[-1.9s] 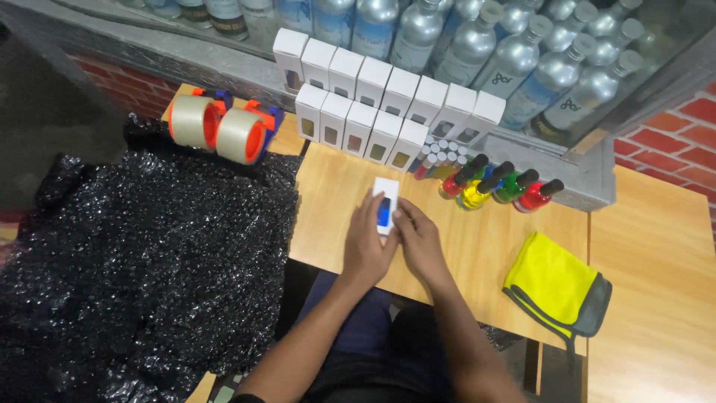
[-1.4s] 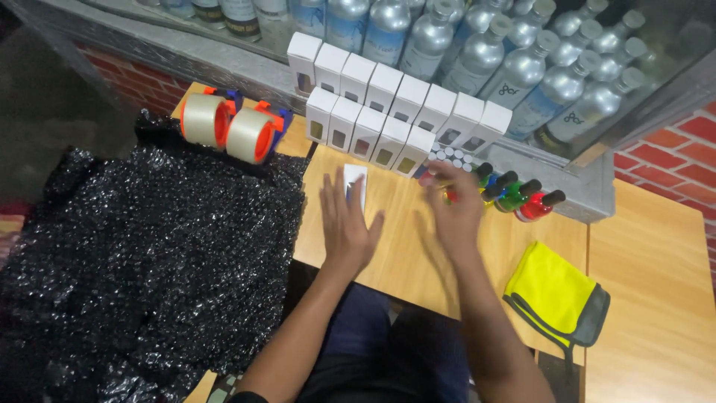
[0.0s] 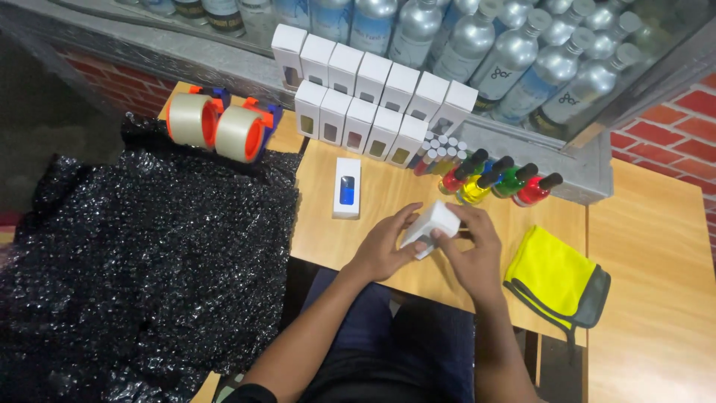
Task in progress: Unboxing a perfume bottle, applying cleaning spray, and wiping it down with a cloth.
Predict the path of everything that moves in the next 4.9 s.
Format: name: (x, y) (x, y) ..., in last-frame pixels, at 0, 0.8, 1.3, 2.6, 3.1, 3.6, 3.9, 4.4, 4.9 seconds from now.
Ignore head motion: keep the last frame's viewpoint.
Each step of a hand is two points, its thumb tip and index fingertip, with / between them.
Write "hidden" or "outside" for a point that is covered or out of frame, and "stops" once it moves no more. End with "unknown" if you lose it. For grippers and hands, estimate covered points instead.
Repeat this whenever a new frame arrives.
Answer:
empty white window box: (431, 229) (429, 234) (426, 232) (436, 248) (425, 229) stops
left hand: (427, 250)/(420, 205) (429, 247)/(426, 212) (428, 245)/(427, 211) (437, 270)/(434, 210) (431, 251)/(423, 212) (431, 249)/(424, 206) (431, 242)/(424, 204) (432, 252)/(428, 210) (430, 243)/(423, 207)
right hand: (431, 232)/(448, 205) (440, 233)/(446, 211) (445, 229)/(447, 215) (450, 220)/(438, 219) (484, 213)/(472, 209) (438, 231)/(443, 208) (444, 227)/(442, 212) (442, 229)/(440, 210) (461, 232)/(453, 225)

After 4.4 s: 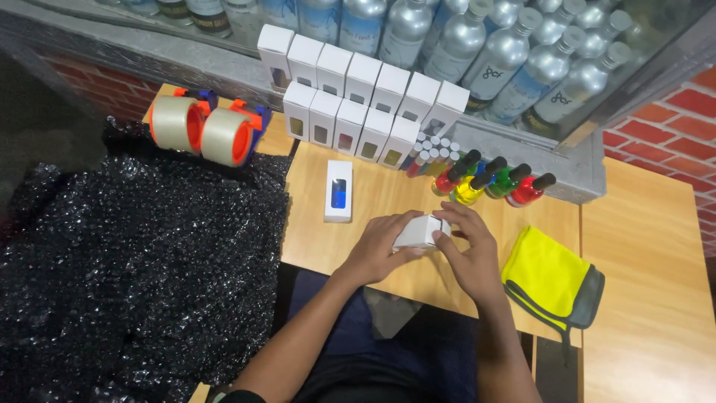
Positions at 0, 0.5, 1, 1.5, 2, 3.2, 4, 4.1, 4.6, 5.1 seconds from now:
empty white window box: (420, 233) (419, 227) (415, 232) (416, 213) (391, 182) (376, 180) stops
yellow perfume bottle with black cap: (472, 187) (472, 187) (472, 187) (472, 187) (472, 187) (472, 187) (472, 187) (472, 187) (470, 193) (428, 227)
left hand: (426, 255)/(422, 213) (423, 247)/(417, 210) (417, 255)/(417, 214) (426, 256)/(397, 190) (416, 237)/(380, 184) (403, 230)/(400, 217) (408, 235)/(410, 221) (409, 236)/(410, 221) (410, 235)/(410, 221) (432, 259)/(417, 217)
right hand: (435, 232)/(433, 213) (455, 235)/(447, 228) (406, 248)/(400, 232) (428, 224)/(426, 190) (395, 176)/(383, 148) (377, 196)/(373, 157) (465, 209)/(495, 188) (459, 208)/(491, 186) (455, 204)/(485, 190) (428, 227)/(440, 216)

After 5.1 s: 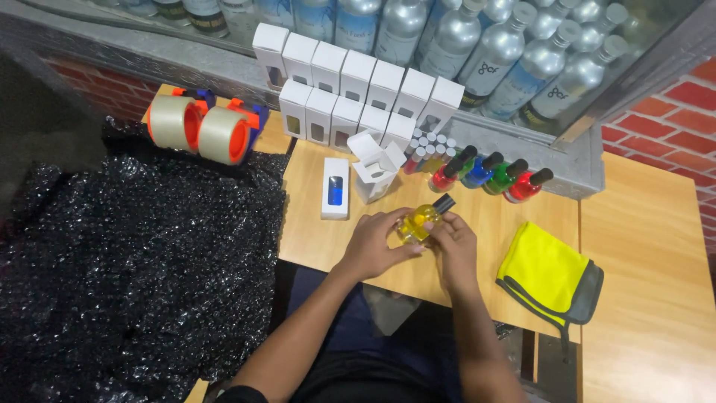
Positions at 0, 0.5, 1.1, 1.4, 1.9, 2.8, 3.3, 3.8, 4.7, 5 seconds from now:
yellow perfume bottle with black cap: (422, 221) (417, 223) (415, 220) (414, 222) (411, 233) (420, 227) (408, 222) (414, 227) stops
yellow cloth with grey trim: (548, 274) (548, 274) (530, 264) (473, 239) (427, 233) (437, 234) (438, 226) (444, 225) (433, 233) (437, 230)
left hand: (426, 253)/(412, 212) (410, 248)/(405, 215) (412, 244)/(405, 213) (413, 246)/(405, 214) (416, 257)/(413, 220) (429, 248)/(421, 213) (420, 236)/(407, 206) (434, 248)/(418, 213) (427, 226)/(417, 201) (433, 237)/(425, 202)
right hand: (423, 221)/(435, 211) (439, 226)/(451, 210) (515, 242)/(527, 240) (493, 233)/(488, 225) (436, 214)/(432, 212) (459, 209)/(441, 227) (464, 208)/(443, 217) (472, 207)/(448, 210) (425, 238)/(426, 207) (425, 228)/(433, 207)

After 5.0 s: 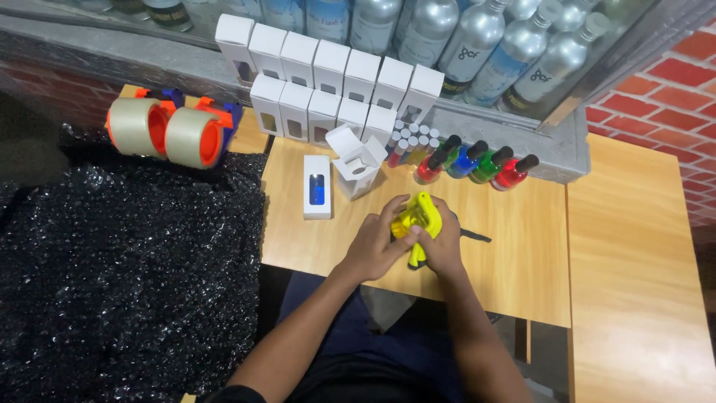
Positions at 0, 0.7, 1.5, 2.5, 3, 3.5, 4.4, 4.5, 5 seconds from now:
yellow perfume bottle with black cap: (403, 226) (424, 217) (421, 227) stops
yellow cloth with grey trim: (424, 226) (438, 220) (436, 227) (441, 227) (440, 224) (447, 226) (443, 225) stops
left hand: (420, 234)/(411, 197) (414, 229)/(410, 222) (415, 233)/(405, 236) (419, 240)/(409, 237) (420, 243)/(409, 228) (422, 243)/(407, 246) (421, 240)/(411, 239) stops
right hand: (412, 225)/(419, 201) (434, 212)/(443, 190) (426, 218)/(431, 202) (448, 211)/(433, 205) (438, 208)/(435, 203) (462, 209)/(439, 201) (448, 210)/(436, 205) stops

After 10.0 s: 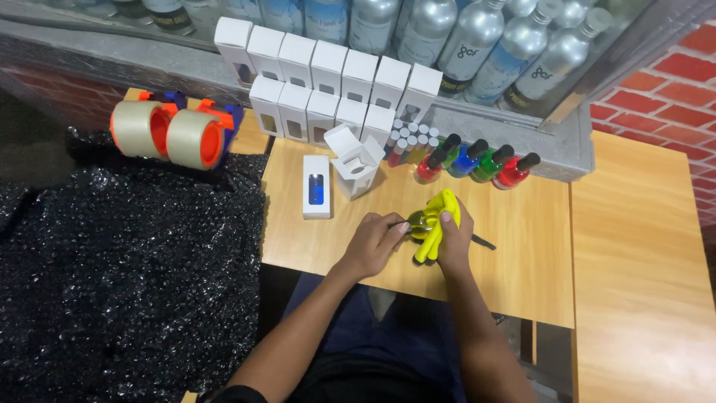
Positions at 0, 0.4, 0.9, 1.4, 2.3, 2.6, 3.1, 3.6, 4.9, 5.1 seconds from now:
left hand: (406, 226)/(404, 240) (414, 229)/(412, 236) (408, 225)/(409, 233) (412, 229)/(410, 232) (414, 229)/(409, 223) (409, 219)/(404, 238) (408, 219)/(402, 237) (407, 217)/(400, 240) (407, 223)/(403, 233) (407, 223)/(404, 234)
right hand: (443, 209)/(431, 203) (448, 208)/(436, 203) (445, 209)/(433, 204) (444, 207)/(435, 198) (457, 209)/(446, 198) (459, 207)/(449, 196) (456, 207)/(444, 196) stops

